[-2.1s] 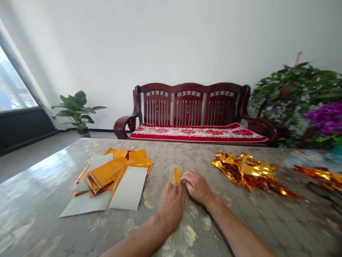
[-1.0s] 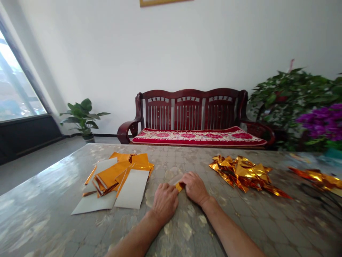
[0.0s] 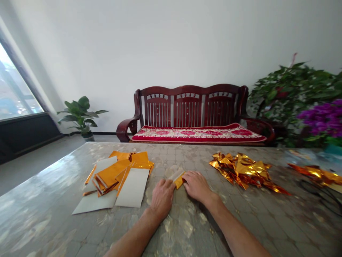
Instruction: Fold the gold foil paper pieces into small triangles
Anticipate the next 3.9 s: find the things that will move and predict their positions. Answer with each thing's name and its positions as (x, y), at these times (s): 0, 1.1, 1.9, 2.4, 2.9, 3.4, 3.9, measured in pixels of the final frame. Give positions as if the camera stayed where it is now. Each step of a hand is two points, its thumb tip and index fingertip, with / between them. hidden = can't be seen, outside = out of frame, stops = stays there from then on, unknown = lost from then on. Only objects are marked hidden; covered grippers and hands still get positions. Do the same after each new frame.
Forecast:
left hand: (173, 189)/(177, 188) (171, 188)/(175, 186) (174, 185)/(174, 186) (174, 183)/(173, 187) (172, 186)/(174, 186) (168, 185)/(171, 184) (171, 182)/(171, 184)
right hand: (185, 182)/(183, 181) (178, 185)/(180, 187) (178, 183)/(180, 185) (177, 183)/(177, 185) (176, 183)/(177, 184) (178, 180)/(179, 184) (179, 177)/(180, 183)

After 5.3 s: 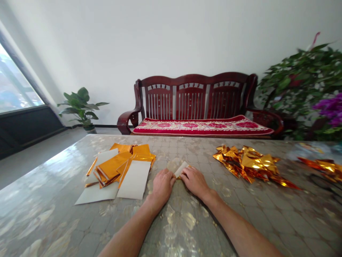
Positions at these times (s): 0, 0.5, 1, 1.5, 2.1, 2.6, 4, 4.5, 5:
small folded gold foil paper piece: (180, 173) (180, 173) (180, 173) (181, 172) (181, 170) (182, 172) (185, 178) (186, 179) (186, 183)
left hand: (174, 178)/(174, 181) (175, 176)/(172, 179) (174, 175)/(171, 178) (177, 179)/(180, 180) (177, 181)/(180, 182) (183, 180)/(184, 182) (188, 191)/(188, 188) (187, 189)/(189, 183) (186, 189)/(187, 182)
right hand: (181, 173)/(183, 178) (181, 173)/(183, 177) (182, 173)/(183, 176) (183, 172)/(183, 175) (183, 172)/(187, 172) (187, 171)/(186, 172) (191, 171)/(190, 171) (188, 174)/(188, 174) (188, 174)/(187, 176)

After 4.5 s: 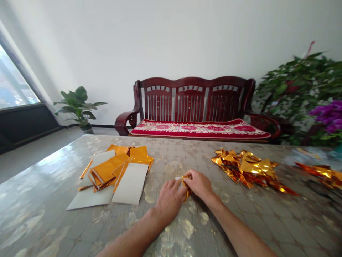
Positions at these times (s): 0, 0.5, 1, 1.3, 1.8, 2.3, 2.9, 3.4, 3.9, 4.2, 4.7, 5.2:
small folded gold foil paper piece: (184, 183) (184, 188) (184, 190) (184, 191) (184, 191) (185, 190) (185, 190) (185, 189) (185, 189) (186, 188) (184, 184) (180, 180)
left hand: (185, 194)/(187, 187) (184, 194)/(185, 186) (184, 196)/(184, 187) (184, 197)/(184, 188) (185, 196)/(184, 187) (185, 195)/(183, 186) (185, 195)/(185, 186) (185, 195)/(185, 187) (185, 195)/(185, 188) (185, 195)/(186, 188) (190, 198)/(189, 200) (176, 188)/(176, 189)
right hand: (186, 178)/(186, 178) (186, 178)/(185, 180) (186, 179)/(184, 183) (186, 180)/(183, 184) (186, 181)/(184, 186) (188, 183)/(184, 187) (188, 182)/(183, 185) (189, 178)/(181, 176) (188, 180)/(184, 171) (191, 179)/(185, 174) (188, 183)/(183, 182) (187, 182)/(188, 185)

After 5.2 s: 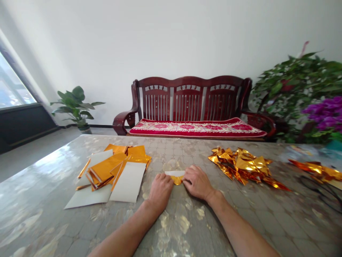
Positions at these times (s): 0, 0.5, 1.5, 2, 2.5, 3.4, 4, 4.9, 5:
left hand: (173, 186)/(173, 187) (176, 194)/(177, 182) (175, 204)/(178, 184) (174, 181)/(175, 184) (172, 179)/(173, 169) (170, 177)/(171, 179) (169, 178)/(170, 183) (172, 181)/(169, 181) (172, 181)/(170, 178)
right hand: (184, 180)/(185, 183) (181, 180)/(181, 183) (182, 178)/(181, 180) (183, 178)/(181, 171) (183, 179)/(182, 174) (182, 179)/(184, 179) stops

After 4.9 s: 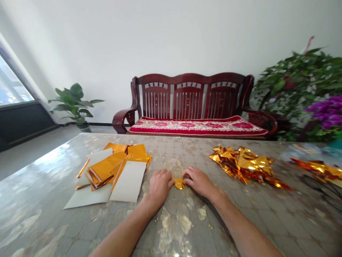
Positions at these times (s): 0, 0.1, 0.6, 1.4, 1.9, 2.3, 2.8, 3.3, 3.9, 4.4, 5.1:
small folded gold foil paper piece: (179, 183) (179, 183) (179, 188) (177, 176) (177, 176) (172, 171) (174, 174) (177, 183) (177, 184) (177, 183) (173, 172)
left hand: (173, 181)/(170, 181) (173, 181)/(171, 177) (172, 185)/(171, 185) (173, 177)/(176, 179) (176, 177)/(178, 178) (169, 173)/(171, 173) (174, 178)/(178, 177) (174, 170)/(173, 176) (175, 175)/(174, 178) (176, 175)/(174, 178) (164, 166)/(164, 172)
right hand: (185, 180)/(185, 179) (186, 180)/(186, 180) (186, 185)/(187, 182) (184, 174)/(182, 163) (183, 173)/(180, 165) (176, 175)/(176, 172) (178, 172)/(175, 172) (178, 174)/(174, 163) (178, 176)/(173, 163) (178, 177)/(173, 163) (180, 170)/(180, 168)

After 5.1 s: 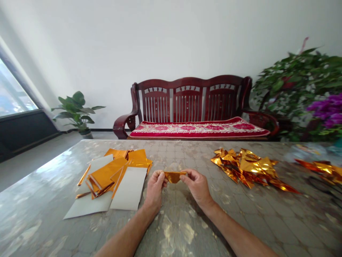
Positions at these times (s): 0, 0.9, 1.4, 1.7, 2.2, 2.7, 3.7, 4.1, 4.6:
left hand: (165, 172)/(165, 177) (169, 175)/(167, 177) (168, 175)/(167, 178) (168, 176)/(167, 178) (166, 172)/(165, 178) (168, 174)/(166, 181) (171, 176)/(168, 182) stops
right hand: (181, 175)/(180, 173) (186, 172)/(187, 169) (186, 171)/(185, 172) (186, 172)/(186, 175) (187, 169)/(184, 172) (183, 175)/(179, 170) (182, 179)/(181, 179) (184, 178)/(184, 175) (184, 179)/(183, 180)

